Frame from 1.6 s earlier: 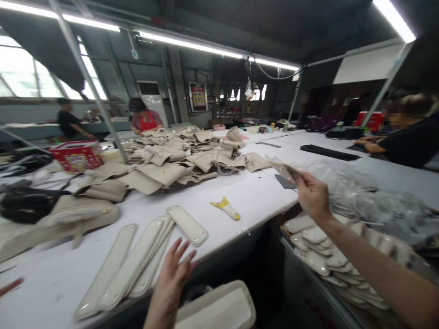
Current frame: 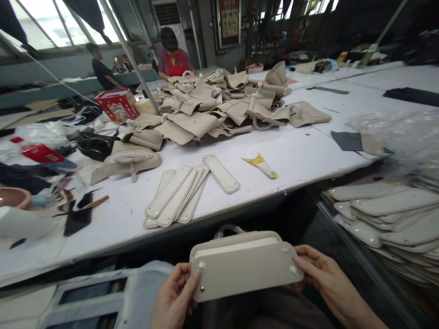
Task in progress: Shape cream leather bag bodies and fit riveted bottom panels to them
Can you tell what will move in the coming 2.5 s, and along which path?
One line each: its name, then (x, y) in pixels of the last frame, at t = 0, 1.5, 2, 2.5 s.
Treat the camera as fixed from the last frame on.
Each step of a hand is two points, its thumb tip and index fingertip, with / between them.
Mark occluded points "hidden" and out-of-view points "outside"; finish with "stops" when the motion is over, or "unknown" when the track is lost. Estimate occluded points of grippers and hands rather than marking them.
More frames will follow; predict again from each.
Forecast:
beige riveted bottom panel: (246, 271) (235, 255) (233, 254) (237, 256)
cream leather bag body: (237, 241) (234, 283) (233, 283) (238, 287)
right hand: (293, 254)/(289, 258) (281, 238)/(287, 251) stops

